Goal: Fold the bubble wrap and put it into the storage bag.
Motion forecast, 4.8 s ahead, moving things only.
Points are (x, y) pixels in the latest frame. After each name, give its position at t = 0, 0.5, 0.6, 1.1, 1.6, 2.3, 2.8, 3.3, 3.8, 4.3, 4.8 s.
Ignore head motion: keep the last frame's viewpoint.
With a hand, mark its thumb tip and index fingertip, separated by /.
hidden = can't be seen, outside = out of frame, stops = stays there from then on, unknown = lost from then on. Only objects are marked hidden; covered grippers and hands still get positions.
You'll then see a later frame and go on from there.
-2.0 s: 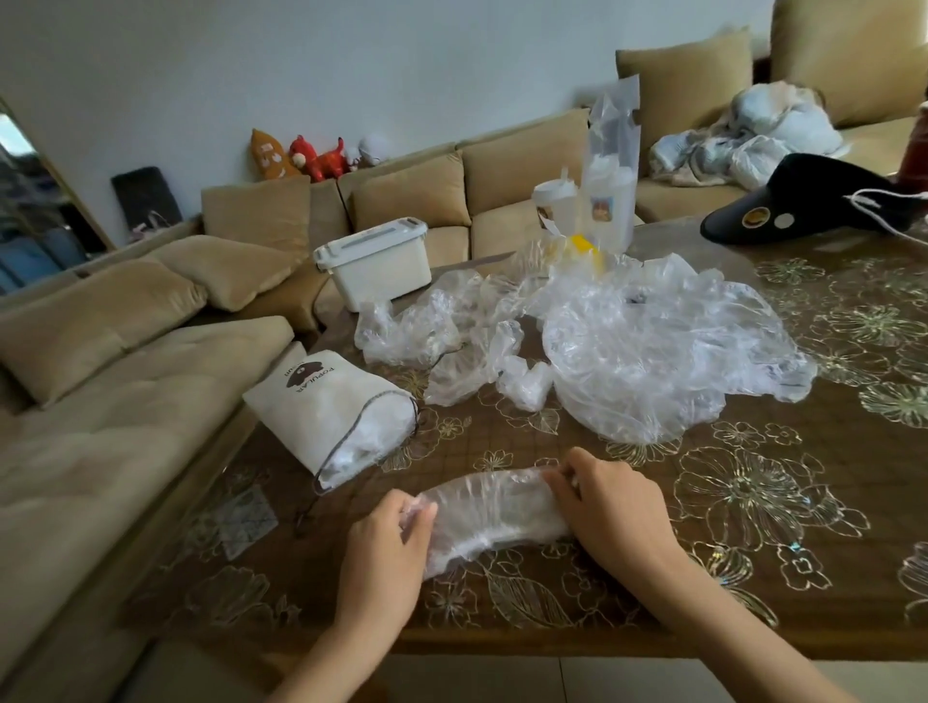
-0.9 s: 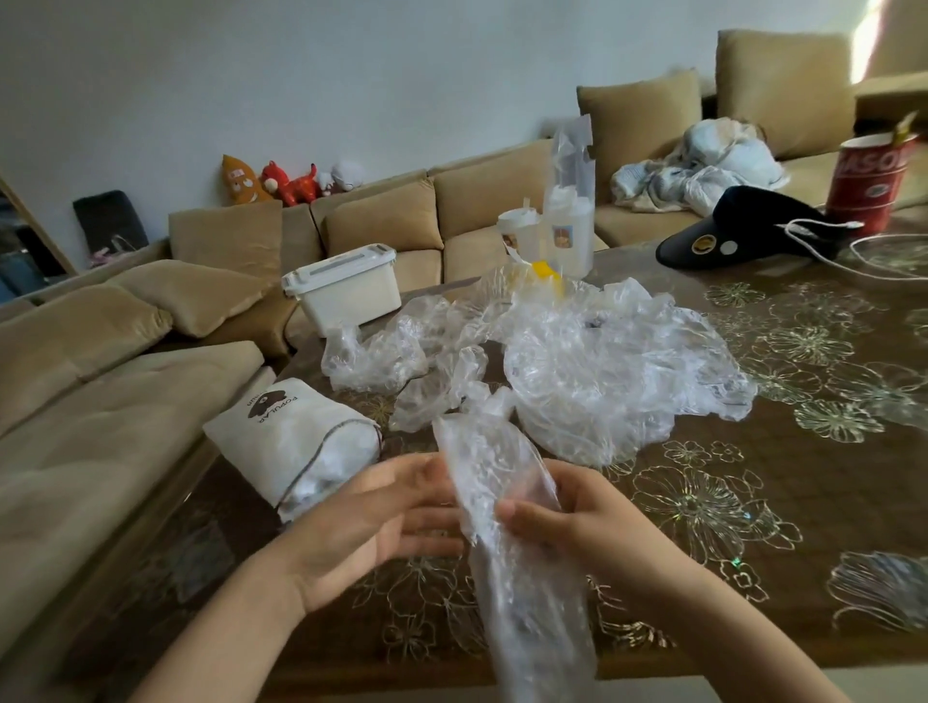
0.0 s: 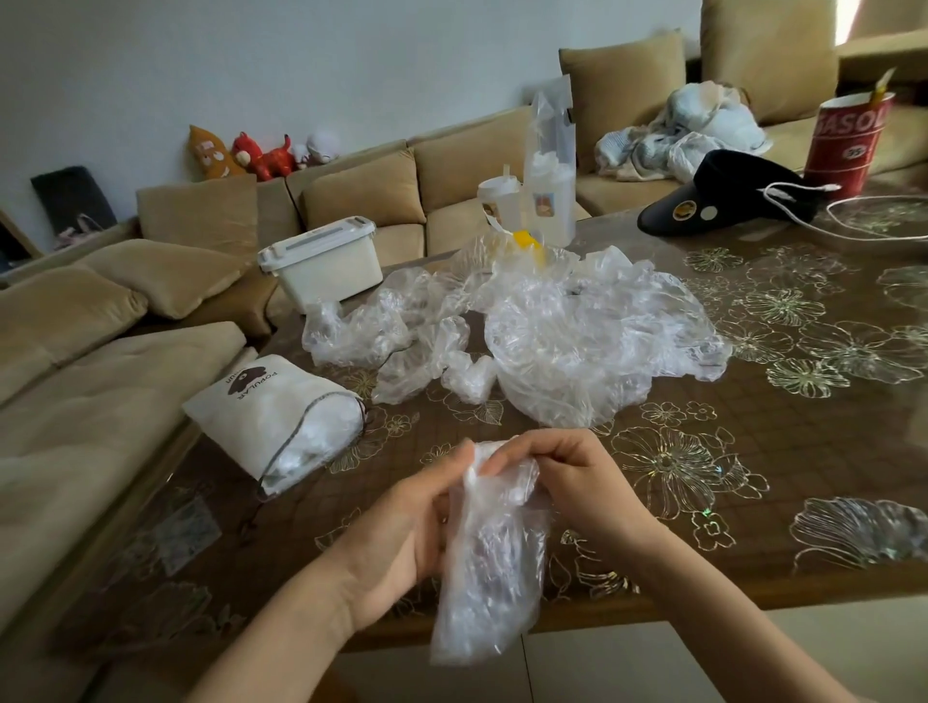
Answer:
clear plastic wrap: (490, 551) (440, 560) (428, 543) (411, 524) (453, 498) (453, 513) (434, 515) (430, 548) (382, 480) (277, 496) hidden
left hand: (481, 451)/(521, 471) (457, 520)/(473, 507) (441, 508)/(459, 497) (417, 491)/(432, 487) (479, 531)/(476, 484) (438, 518)/(456, 488) (404, 506)/(423, 498) (407, 528)/(435, 544) (280, 457)/(261, 425) (248, 443)/(242, 405) (256, 481)/(226, 435)
right hand: (527, 468)/(483, 480) (517, 475)/(472, 469) (528, 476)/(479, 422) (434, 567)/(414, 542) (454, 524)/(497, 551) (468, 517)/(449, 493) (485, 519)/(467, 527) (435, 559)/(441, 540) (391, 482)/(376, 464) (274, 473)/(272, 471) (278, 444)/(285, 435)

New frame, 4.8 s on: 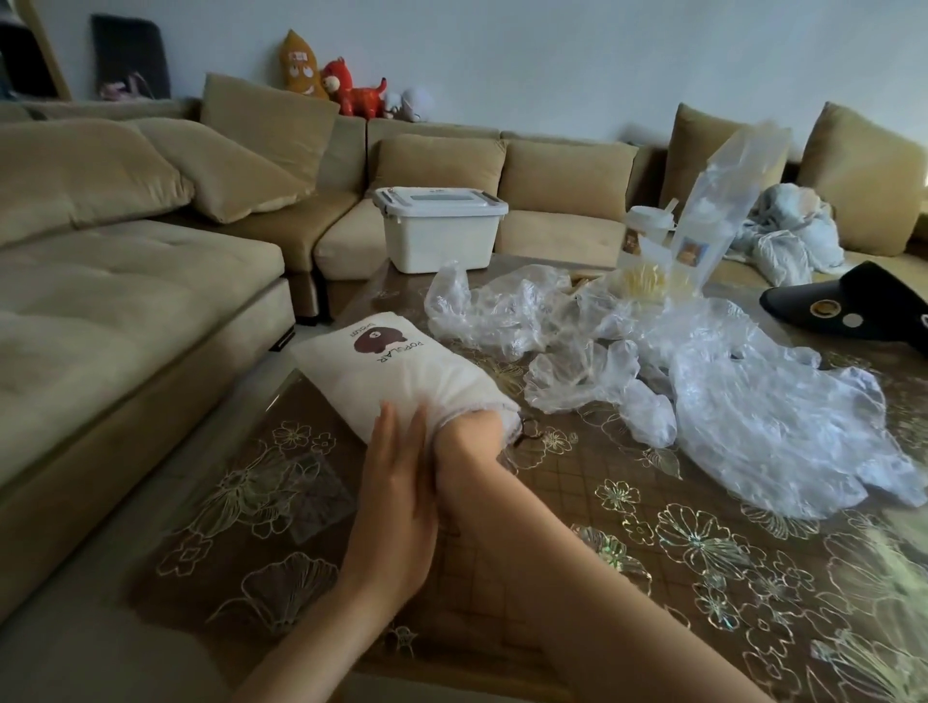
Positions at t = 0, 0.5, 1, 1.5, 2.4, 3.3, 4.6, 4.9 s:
clear plastic wrap: (577, 375) (577, 375) (610, 427) (600, 475) (567, 571) (560, 522) (557, 507) (544, 494)
left hand: (429, 455)/(424, 394) (454, 408)/(409, 365) (626, 458)/(584, 434) (561, 439)/(548, 440) (588, 609)/(550, 460) (595, 618)/(586, 548) (573, 481)/(563, 459) (581, 526)/(530, 442)
right hand: (438, 415)/(434, 405) (575, 430)/(560, 398) (664, 450)/(661, 419) (682, 445)/(682, 436) (650, 674)/(624, 518) (632, 606)/(607, 554) (582, 496)/(558, 454) (569, 530)/(566, 453)

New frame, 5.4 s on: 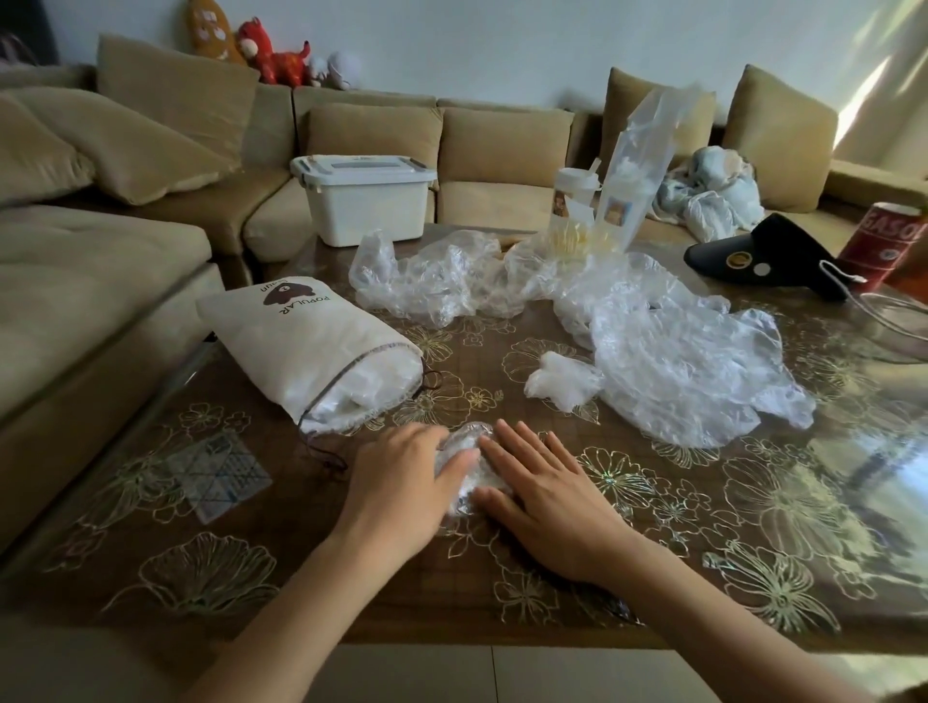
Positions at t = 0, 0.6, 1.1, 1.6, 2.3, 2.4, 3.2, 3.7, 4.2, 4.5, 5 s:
clear plastic wrap: (467, 464) (533, 431) (563, 522) (554, 525) (510, 503) (507, 489) (551, 479) (549, 492) (456, 425) (404, 406) hidden
white drawstring storage bag with bear logo: (315, 352) (315, 352) (315, 352) (315, 352) (315, 352) (315, 352) (315, 352) (315, 352) (315, 352) (315, 352) (300, 335)
left hand: (478, 443)/(450, 407) (512, 420)/(510, 426) (559, 465)/(543, 468) (503, 447)/(543, 465) (499, 465)/(505, 454) (500, 460)/(501, 447) (577, 478)/(546, 450) (512, 444)/(533, 488) (458, 440)/(447, 418) (383, 402)/(387, 409) (345, 380)/(330, 321)
right hand: (481, 485)/(475, 419) (589, 533)/(551, 498) (551, 466)/(538, 477) (568, 476)/(571, 477) (537, 536)/(503, 507) (528, 545)/(512, 507) (563, 510)/(584, 481) (567, 512)/(596, 513) (486, 461)/(459, 400) (415, 404)/(407, 402) (334, 381)/(316, 382)

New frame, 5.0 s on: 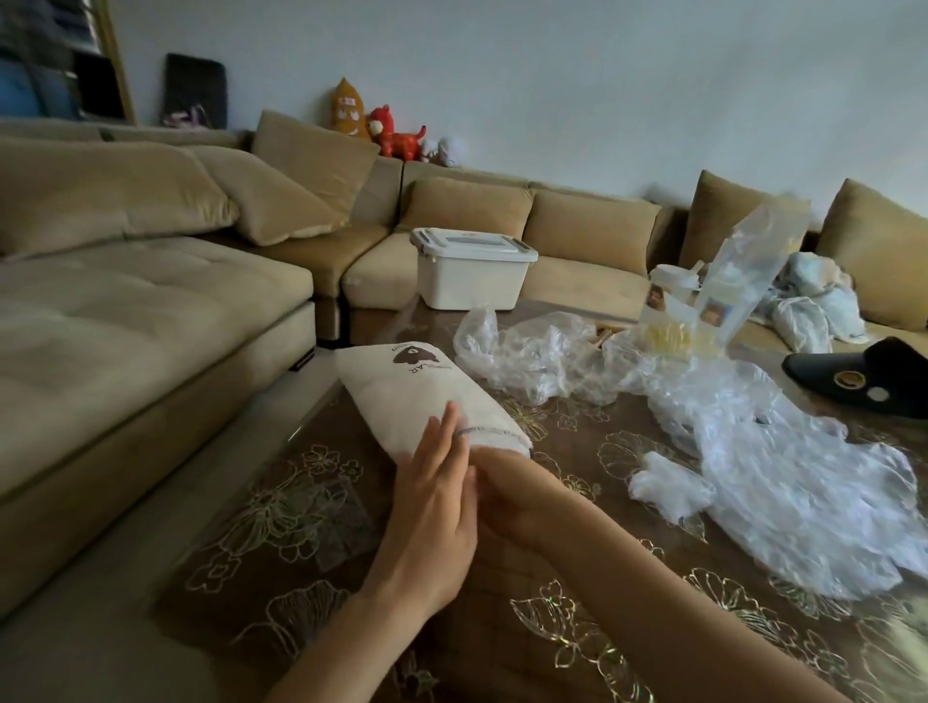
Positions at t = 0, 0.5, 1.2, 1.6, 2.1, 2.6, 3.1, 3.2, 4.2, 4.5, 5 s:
small crumpled plastic wrap: (671, 487) (671, 487) (651, 478) (679, 524) (661, 535) (661, 546) (686, 604) (660, 679) (653, 651) (649, 658) (644, 644)
white drawstring storage bag with bear logo: (428, 400) (429, 408) (447, 425) stops
left hand: (475, 456)/(471, 398) (471, 477)/(452, 426) (705, 514)/(645, 454) (720, 545)/(655, 497) (680, 553)/(652, 516) (699, 556)/(687, 535) (660, 556)/(663, 523) (635, 568)/(647, 578) (729, 655)/(690, 676) (667, 656)/(677, 608) (662, 638)/(660, 616)
right hand: (452, 450)/(435, 447) (444, 463)/(422, 459) (672, 476)/(679, 491) (728, 518)/(679, 500) (727, 501)/(667, 507) (722, 531)/(663, 528) (713, 637)/(719, 587) (672, 694)/(685, 657) (671, 659)/(730, 698) outside/(684, 661) (700, 680)/(679, 661)

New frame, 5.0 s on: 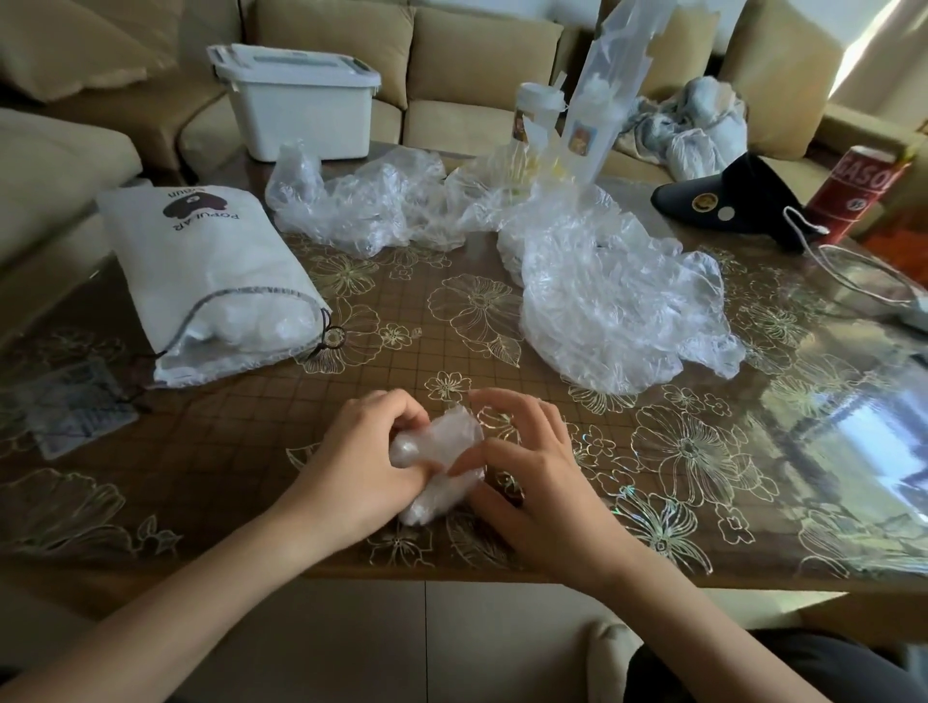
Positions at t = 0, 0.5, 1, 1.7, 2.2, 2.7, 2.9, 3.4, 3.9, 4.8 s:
small crumpled plastic wrap: (439, 461) (435, 444) (342, 432) (190, 335) hidden hidden hidden hidden hidden hidden
round clear plastic wrap: (606, 320) (606, 320) (606, 320) (606, 320) (606, 320) (606, 320) (606, 320) (557, 303) (374, 415) (420, 460)
white drawstring storage bag with bear logo: (216, 283) (216, 283) (216, 283) (207, 266) (189, 260) (202, 270) stops
left hand: (438, 452)/(432, 433) (483, 484)/(461, 443) (338, 430)/(347, 418) (152, 318)/(169, 302) (183, 342)/(206, 286) (346, 384)/(356, 353) (425, 386)/(439, 367) (454, 308)/(472, 324) (278, 282)/(318, 337) (444, 465)/(469, 442)
right hand: (459, 479)/(450, 468) (455, 429)/(475, 459) (351, 445)/(362, 408) (193, 352)/(188, 349) (216, 386)/(194, 340) (576, 415)/(568, 362) (597, 363)/(601, 333) (518, 428)/(500, 376) (428, 517)/(405, 503) (541, 399)/(525, 382)

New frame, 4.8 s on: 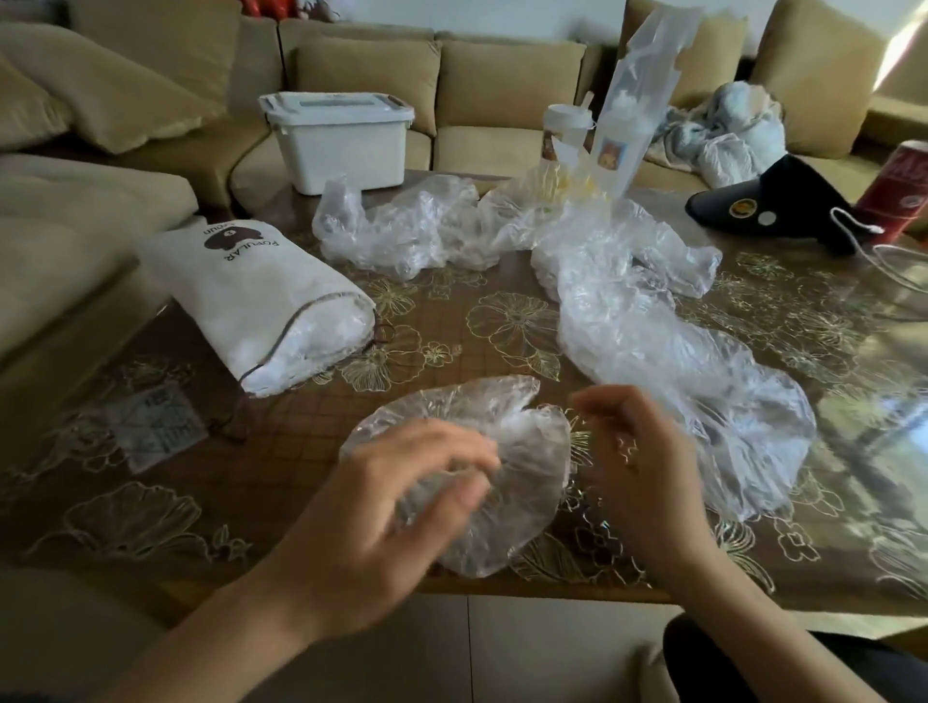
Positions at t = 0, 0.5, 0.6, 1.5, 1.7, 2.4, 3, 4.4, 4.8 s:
round clear plastic wrap: (471, 475) (471, 484) (481, 482) (476, 464) (481, 462) (494, 476) (509, 446) (473, 427) (474, 455)
left hand: (496, 480)/(516, 458) (488, 499)/(442, 388) (488, 473)/(441, 383) (422, 354)/(421, 372) (400, 378)/(394, 396) (475, 449)/(474, 386) (466, 540)/(477, 429) (427, 353)/(457, 367) (434, 359)/(465, 388)
right hand: (583, 415)/(567, 399) (510, 475)/(529, 384) (524, 477)/(546, 393) (549, 378)/(557, 398) (562, 387)/(564, 389) (526, 466)/(521, 397) (562, 478)/(547, 484) (573, 391)/(572, 392) (510, 526)/(481, 487)

